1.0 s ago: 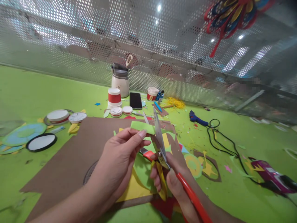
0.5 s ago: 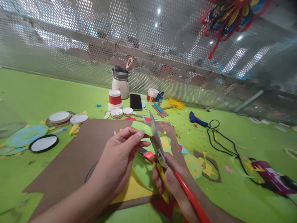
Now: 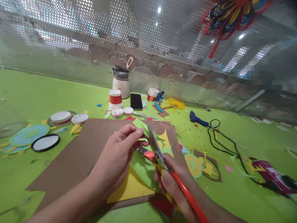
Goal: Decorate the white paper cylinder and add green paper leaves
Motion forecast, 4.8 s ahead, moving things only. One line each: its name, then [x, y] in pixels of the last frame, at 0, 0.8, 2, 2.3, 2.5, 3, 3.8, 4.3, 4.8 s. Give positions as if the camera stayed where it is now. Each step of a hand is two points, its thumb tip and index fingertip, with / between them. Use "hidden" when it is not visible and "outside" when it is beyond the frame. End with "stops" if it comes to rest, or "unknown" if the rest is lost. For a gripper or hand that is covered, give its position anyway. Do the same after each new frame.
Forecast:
small green paper leaf piece: [141, 127] [138, 126] [137, 123] stops

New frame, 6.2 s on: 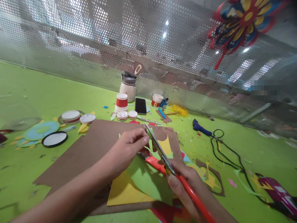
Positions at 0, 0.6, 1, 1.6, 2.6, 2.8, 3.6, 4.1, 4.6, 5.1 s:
scissors with red and yellow handles: [170, 167] [170, 167] [170, 167] [170, 167] [180, 153] [179, 154] [181, 152] [180, 153] stops
small green paper leaf piece: [148, 133] [149, 135] [149, 135] [149, 135] [160, 148] [160, 149] [161, 155] [161, 156] [163, 159] [161, 155]
left hand: [155, 138]/[151, 146] [156, 139]/[152, 147] [156, 139]/[151, 147] [155, 138]/[150, 146] [162, 149]/[159, 158] [162, 150]/[159, 159] [160, 158]/[160, 159] [161, 156]/[160, 157] [158, 160]/[162, 162] [159, 156]/[161, 157]
right hand: [166, 176]/[156, 165] [166, 177]/[156, 165] [167, 177]/[157, 166] [167, 177]/[156, 166] [165, 161]/[168, 144] [163, 162]/[167, 145] [171, 157]/[169, 146] [170, 158]/[168, 146] stops

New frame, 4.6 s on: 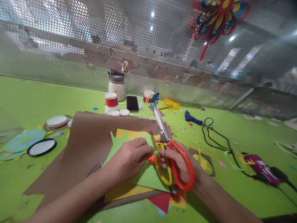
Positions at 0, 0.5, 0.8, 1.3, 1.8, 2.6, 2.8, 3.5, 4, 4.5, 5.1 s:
scissors with red and yellow handles: [167, 144] [168, 143] [169, 143] [169, 142] [163, 149] [171, 137] [171, 135] [175, 138] stops
small green paper leaf piece: [155, 152] [152, 149] [153, 148] [154, 148] [153, 148] [147, 150] [149, 144] [152, 136] [151, 143] stops
left hand: [150, 154]/[155, 155] [150, 150]/[152, 151] [153, 149]/[151, 149] [153, 148]/[151, 148] [154, 153]/[153, 150] [152, 144]/[148, 149] [151, 142]/[145, 146] [150, 142]/[148, 142] [153, 144]/[151, 152] [152, 148]/[148, 152] [154, 148]/[149, 151]
right hand: [159, 151]/[158, 141] [160, 150]/[158, 140] [159, 150]/[159, 145] [158, 152]/[158, 135] [156, 159]/[154, 140] [161, 141]/[161, 133] [166, 139]/[165, 129] [162, 133]/[158, 135] [152, 142]/[156, 146] [159, 129]/[156, 138] [151, 138]/[154, 144]

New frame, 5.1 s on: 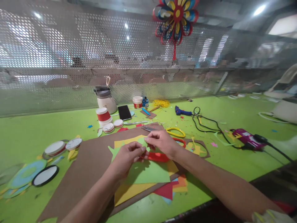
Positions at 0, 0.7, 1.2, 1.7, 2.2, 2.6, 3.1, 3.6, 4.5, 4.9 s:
scissors with red and yellow handles: [169, 134] [169, 134] [169, 134] [169, 134] [169, 134] [169, 134] [164, 136] [165, 133] [164, 150] [166, 151]
small green paper leaf piece: [145, 144] [142, 143] [143, 144] [142, 143] [143, 142] [142, 141] [136, 140] [133, 140] [139, 141] [140, 142]
left hand: [148, 147]/[144, 151] [140, 140]/[139, 142] [142, 140]/[143, 147] [141, 140]/[143, 146] [142, 141]/[141, 143] [140, 140]/[139, 142] [134, 138]/[132, 140] [132, 137]/[132, 139] [137, 140]/[138, 143] [138, 139]/[139, 143]
right hand: [143, 139]/[147, 144] [146, 144]/[148, 147] [147, 147]/[147, 151] [144, 144]/[146, 148] [146, 143]/[147, 147] [147, 139]/[147, 143] [177, 142]/[165, 133] [167, 141]/[161, 130] [161, 164]/[159, 148] [161, 164]/[159, 147]

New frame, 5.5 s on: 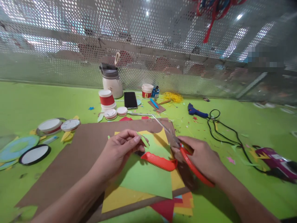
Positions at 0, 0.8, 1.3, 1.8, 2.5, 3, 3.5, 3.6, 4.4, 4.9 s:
scissors with red and yellow handles: [180, 146] [193, 151] stops
small green paper leaf piece: [144, 141] [141, 145] [142, 144] [144, 145] [144, 142] [147, 151] [149, 142] stops
left hand: [142, 137]/[140, 141] [140, 140]/[139, 143] [135, 136]/[139, 142] [147, 149]/[144, 153] [145, 147]/[142, 151] [148, 147]/[153, 155] [150, 149]/[148, 152] [151, 150]/[148, 152] [154, 152]/[151, 153] [148, 147]/[149, 153]
right hand: [176, 149]/[174, 142] [163, 152]/[152, 140] [147, 148]/[149, 151] [144, 139]/[147, 143] [147, 135]/[147, 139] [149, 146]/[150, 145] [154, 135]/[152, 139] [151, 139]/[152, 142] [150, 143]/[153, 145] [149, 143]/[152, 144]

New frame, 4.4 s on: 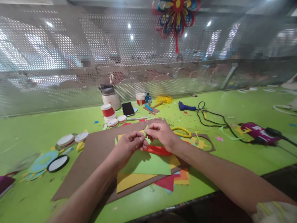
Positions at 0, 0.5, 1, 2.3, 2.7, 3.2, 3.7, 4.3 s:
left hand: [148, 138]/[146, 140] [143, 135]/[145, 140] [142, 138]/[143, 145] [114, 148]/[118, 145] [114, 149]/[117, 149] [108, 145]/[107, 147] [153, 164]/[154, 167] [140, 138]/[137, 139]
right hand: [143, 132]/[147, 135] [143, 131]/[146, 134] [145, 133]/[139, 130] [143, 152]/[143, 154] [143, 153]/[143, 155] [142, 153]/[143, 154] [145, 147]/[145, 146] [142, 142]/[141, 139]

